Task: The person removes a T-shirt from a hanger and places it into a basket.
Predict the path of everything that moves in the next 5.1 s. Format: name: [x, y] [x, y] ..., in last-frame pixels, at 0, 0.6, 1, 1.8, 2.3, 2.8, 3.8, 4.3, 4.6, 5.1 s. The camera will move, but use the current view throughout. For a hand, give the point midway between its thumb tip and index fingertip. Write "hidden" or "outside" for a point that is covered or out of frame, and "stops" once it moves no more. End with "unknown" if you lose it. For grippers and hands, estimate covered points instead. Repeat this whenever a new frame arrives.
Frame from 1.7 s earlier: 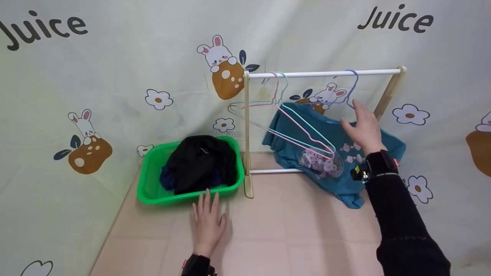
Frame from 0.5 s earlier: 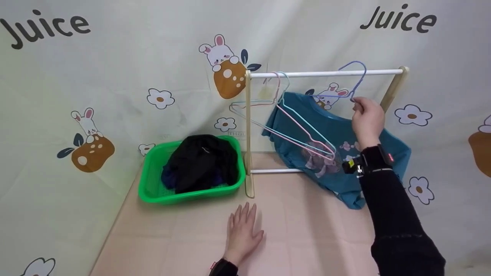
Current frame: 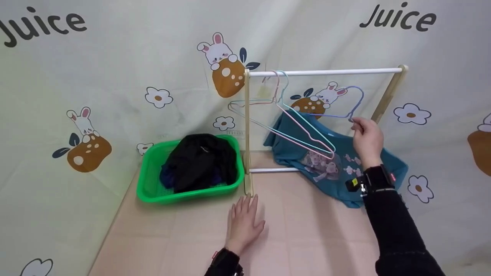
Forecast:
teal T-shirt: [335, 158] [326, 175] [321, 179] [307, 182] [302, 183] [300, 185] [297, 187] [299, 189] stops
blue wire hanger: [347, 120] [341, 158] [333, 173] [311, 198] [309, 197] [317, 193] [311, 175] [325, 158] [344, 148] [377, 130]
left hand: [257, 211] [255, 205] [256, 196] [258, 198] [260, 204] [246, 197] [253, 208] [251, 210] [250, 205] [251, 199]
right hand: [351, 123] [345, 162] [337, 179] [312, 202] [312, 202] [322, 197] [314, 180] [329, 166] [346, 154] [379, 137]

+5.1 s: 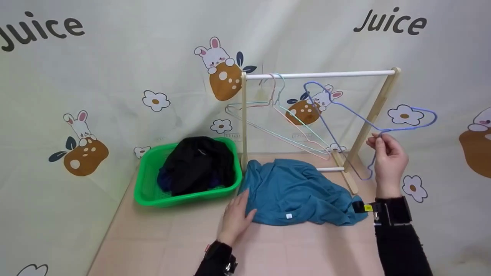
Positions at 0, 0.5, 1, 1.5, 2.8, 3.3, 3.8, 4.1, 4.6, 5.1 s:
teal T-shirt: [297, 192] [297, 192] [297, 192] [297, 192] [297, 194] [298, 195] [260, 185] [233, 158] [202, 130] [206, 158]
blue wire hanger: [372, 131] [362, 121] [348, 99] [338, 109] stops
left hand: [249, 201] [261, 208] [262, 209] [265, 211] [252, 209] [247, 182] [230, 144] [202, 117] [174, 88] [199, 147]
right hand: [374, 138] [367, 127] [353, 103] [343, 113] [338, 166] [345, 176] [345, 178] [347, 179] [346, 181] [343, 186]

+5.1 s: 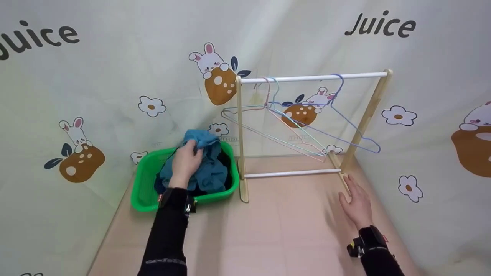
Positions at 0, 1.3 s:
teal T-shirt: [203, 163] [194, 174]
left hand: [196, 152] [208, 192]

